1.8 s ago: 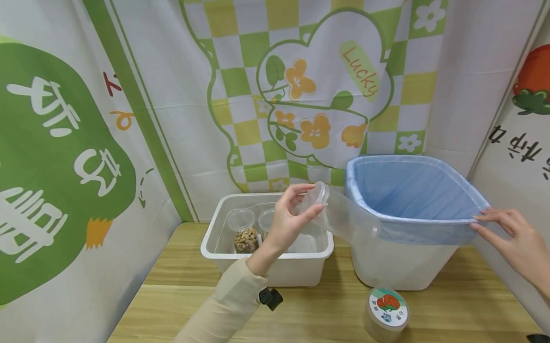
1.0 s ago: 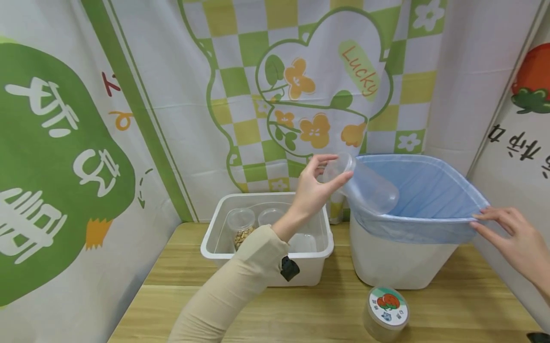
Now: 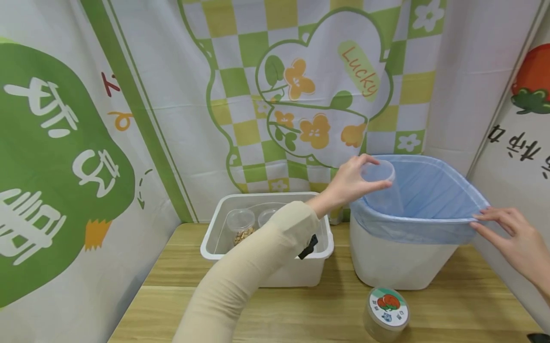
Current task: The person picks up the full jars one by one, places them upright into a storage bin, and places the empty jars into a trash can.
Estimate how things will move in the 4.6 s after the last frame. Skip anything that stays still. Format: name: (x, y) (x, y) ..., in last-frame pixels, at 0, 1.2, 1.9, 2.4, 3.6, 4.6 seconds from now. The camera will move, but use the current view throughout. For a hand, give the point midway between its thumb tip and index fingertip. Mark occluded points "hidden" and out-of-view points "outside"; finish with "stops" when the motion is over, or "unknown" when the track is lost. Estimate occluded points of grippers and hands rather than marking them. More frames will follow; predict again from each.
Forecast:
left hand: (374, 174) (371, 198) (367, 222) (368, 247) (382, 300) (387, 312)

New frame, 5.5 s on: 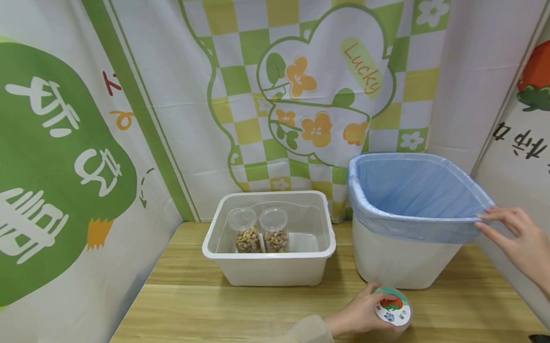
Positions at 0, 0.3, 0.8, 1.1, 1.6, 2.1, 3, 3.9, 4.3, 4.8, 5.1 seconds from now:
empty clear jar with tomato-label lid: (391, 315) (391, 315) (389, 315) (387, 311) (385, 304) (384, 293) (386, 250) (385, 184) (392, 174) (393, 177) hidden
left hand: (387, 310) (387, 311) (384, 309) (381, 306) (378, 297) (377, 285) (378, 245) (371, 173) (380, 166) (382, 167) (372, 171)

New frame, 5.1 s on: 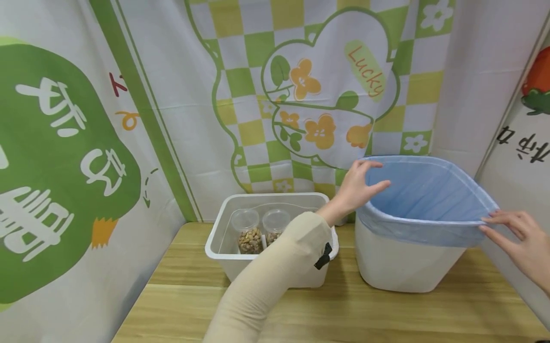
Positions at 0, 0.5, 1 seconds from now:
left hand: (376, 174) (351, 196) (329, 211)

